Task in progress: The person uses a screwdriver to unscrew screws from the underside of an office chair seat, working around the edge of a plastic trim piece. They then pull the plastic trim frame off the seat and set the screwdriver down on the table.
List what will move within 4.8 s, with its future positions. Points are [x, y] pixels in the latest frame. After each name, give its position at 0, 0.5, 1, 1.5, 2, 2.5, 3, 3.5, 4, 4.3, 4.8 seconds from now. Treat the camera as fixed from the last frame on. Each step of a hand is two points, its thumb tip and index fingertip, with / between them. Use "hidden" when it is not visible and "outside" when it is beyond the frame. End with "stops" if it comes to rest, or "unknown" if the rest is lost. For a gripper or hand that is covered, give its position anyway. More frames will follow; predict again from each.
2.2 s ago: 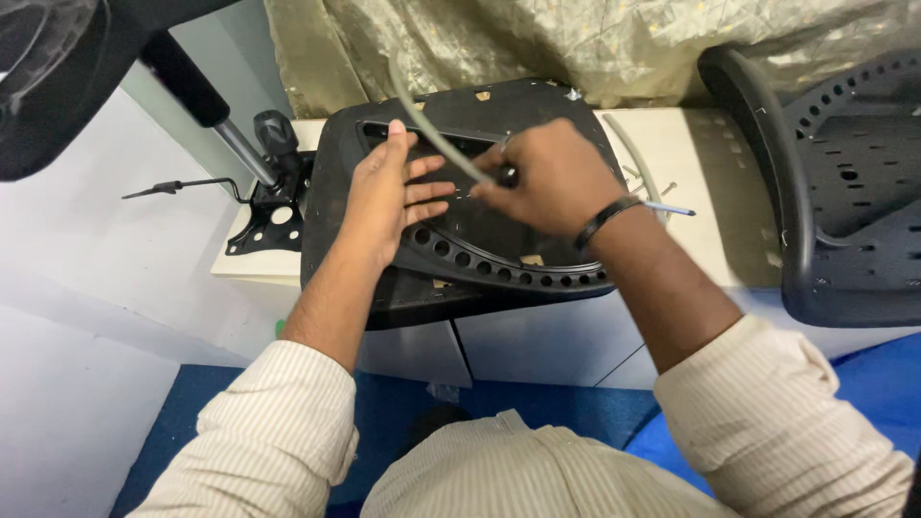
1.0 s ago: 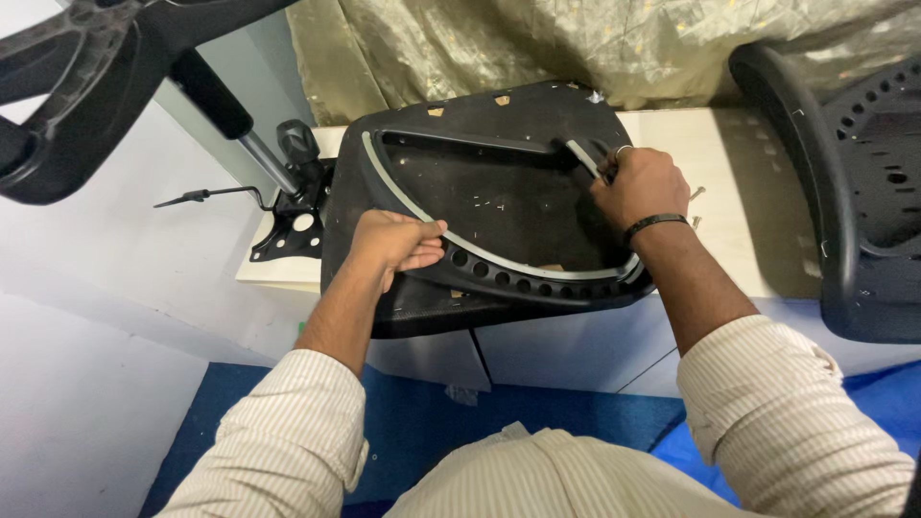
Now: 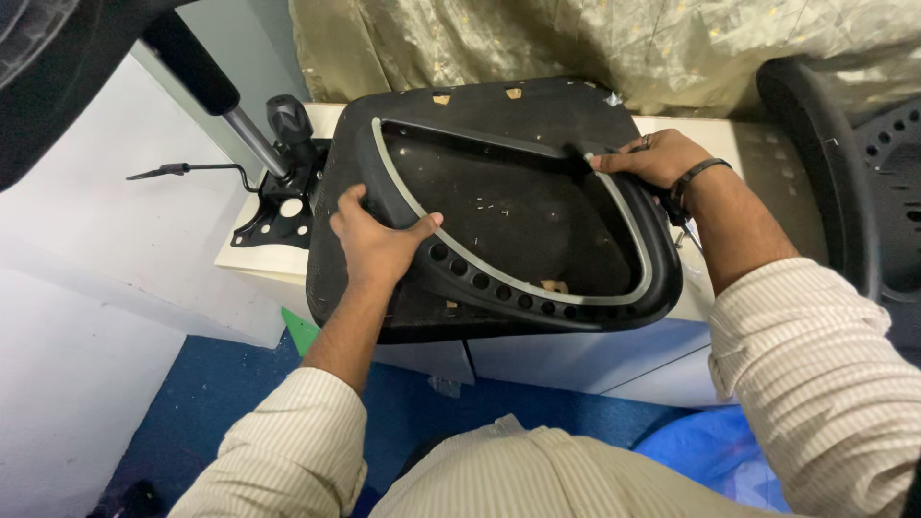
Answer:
black plastic armrest frame with holes: [502, 294] [492, 314] [500, 313] [489, 294] [519, 305] [500, 291] [499, 295] [500, 293] [500, 298] stops
curved light grey trim strip: [508, 279] [539, 298] [545, 300] [489, 280] [523, 293] [500, 276] [502, 282] [504, 279] [508, 286] stops
black-handled screwdriver: [673, 209] [692, 248] [721, 296] [699, 289] [674, 249] [541, 264] [545, 268] [546, 266] [598, 223] [662, 183] [663, 190]
left hand: [438, 221]/[361, 186] [555, 297]/[523, 291] [561, 298]/[540, 295] [607, 310]/[572, 310] [501, 280]/[494, 275] [475, 245]/[439, 238] [433, 168]/[432, 164] [378, 128]/[383, 151] [376, 120]/[370, 153] [382, 121]/[372, 153] [386, 119]/[367, 153]
right hand: [593, 166]/[617, 167] [614, 218]/[625, 211] [638, 283]/[644, 261] [635, 292]/[648, 255] [632, 276]/[654, 237] [511, 280]/[532, 278] [511, 284]/[532, 284] [511, 280]/[536, 285] [556, 226]/[585, 221] [612, 191]/[643, 192] [611, 196]/[636, 200]

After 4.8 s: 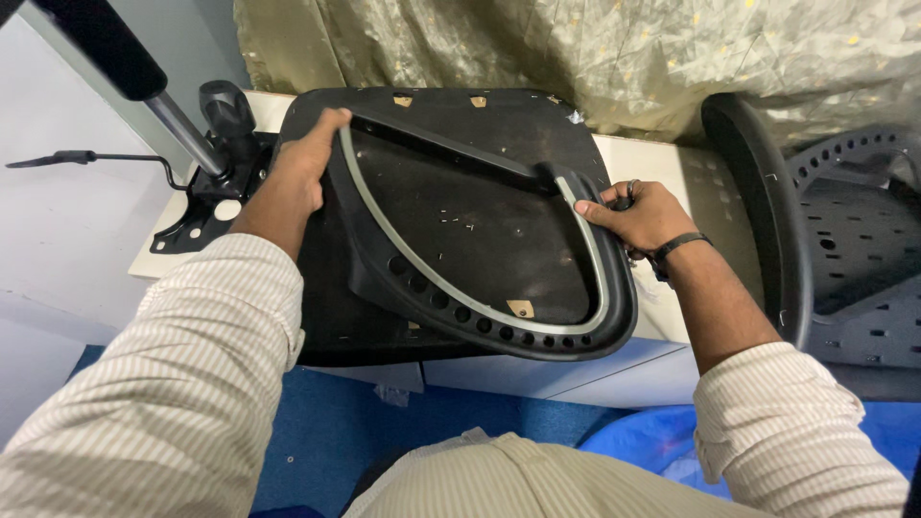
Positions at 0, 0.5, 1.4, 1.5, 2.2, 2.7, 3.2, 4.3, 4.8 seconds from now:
black plastic armrest frame with holes: [462, 317] [461, 314] [463, 313] [463, 315] [461, 312] [459, 313] [461, 317] [485, 319] [485, 318]
curved light grey trim strip: [469, 302] [469, 300] [470, 300] [470, 301] [468, 298] [467, 299] [468, 303] [490, 305] [491, 304]
black-handled screwdriver: [627, 207] [627, 206] [627, 208] [627, 209] [624, 209] [620, 208] [622, 212] [641, 264] [636, 253]
left hand: [345, 113]/[320, 147] [342, 115]/[334, 145] [344, 112]/[347, 121] [349, 115]/[347, 124] [341, 114]/[333, 127] [341, 117]/[327, 131] [346, 121]/[323, 124] [423, 259]/[404, 245] [471, 305]/[437, 287]

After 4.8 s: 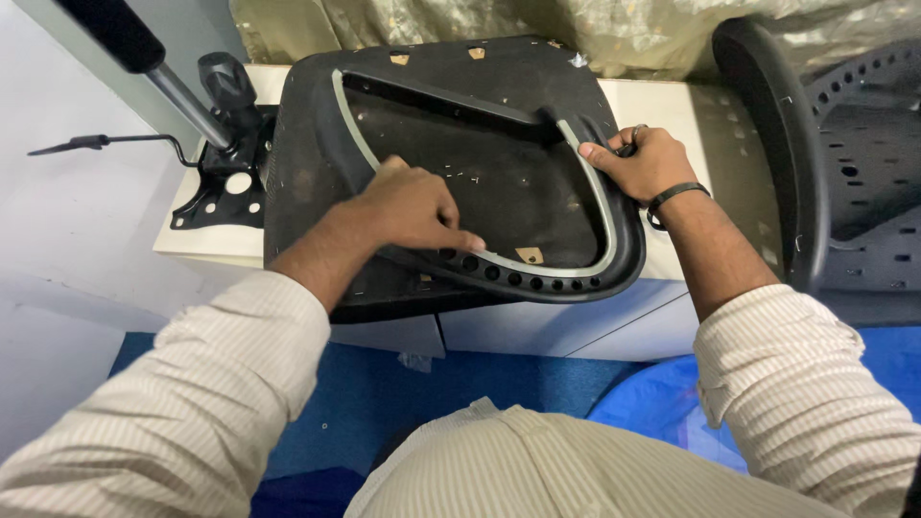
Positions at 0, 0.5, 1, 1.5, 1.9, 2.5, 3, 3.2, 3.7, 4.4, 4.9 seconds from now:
black plastic armrest frame with holes: [492, 275] [494, 281] [493, 284] [493, 274] [485, 266] [508, 156] [544, 65] [536, 59] [490, 94] [487, 105] [479, 107]
curved light grey trim strip: [498, 260] [506, 266] [530, 272] [503, 261] [492, 251] [515, 140] [510, 98] hidden hidden hidden hidden
black-handled screwdriver: [648, 201] [686, 257] [688, 280] [688, 281] [686, 270] [844, 41] [832, 45] [802, 46] [751, 113] [617, 176] [618, 205]
left hand: [477, 260]/[442, 245] [500, 275]/[467, 260] [521, 281]/[460, 269] [496, 262]/[469, 252] [461, 241]/[413, 224] [443, 22]/[407, 22] [272, 20]/[335, 60] [306, 77]/[345, 97] [329, 163]/[374, 186] [313, 189]/[336, 249] [339, 234]/[324, 246]
right hand: [584, 154]/[614, 160] [604, 221]/[621, 218] [607, 265]/[636, 203] [604, 257]/[632, 208] [608, 252]/[626, 226] [743, 83]/[775, 31] [768, 81]/[787, 13] [756, 57]/[776, 30] [668, 111]/[678, 91] [575, 204]/[585, 180] [585, 239]/[579, 212]

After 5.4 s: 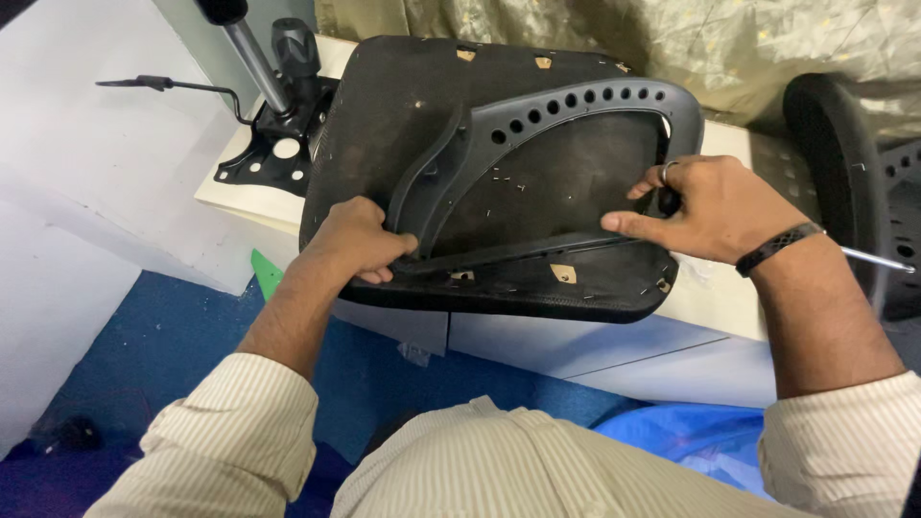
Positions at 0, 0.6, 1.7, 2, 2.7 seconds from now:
black plastic armrest frame with holes: [534, 117] [506, 116] [523, 118] [539, 108] [554, 100]
black-handled screwdriver: [777, 237] [513, 176] [383, 175] [409, 152] [417, 152]
left hand: [410, 240]/[387, 249] [533, 223]/[497, 181] [423, 193]/[392, 221] [437, 188]/[409, 189] [447, 185]/[425, 191]
right hand: [617, 230]/[643, 200] [515, 116]/[530, 106] [505, 208]/[511, 196] [503, 208]/[501, 201] [480, 193]/[490, 186]

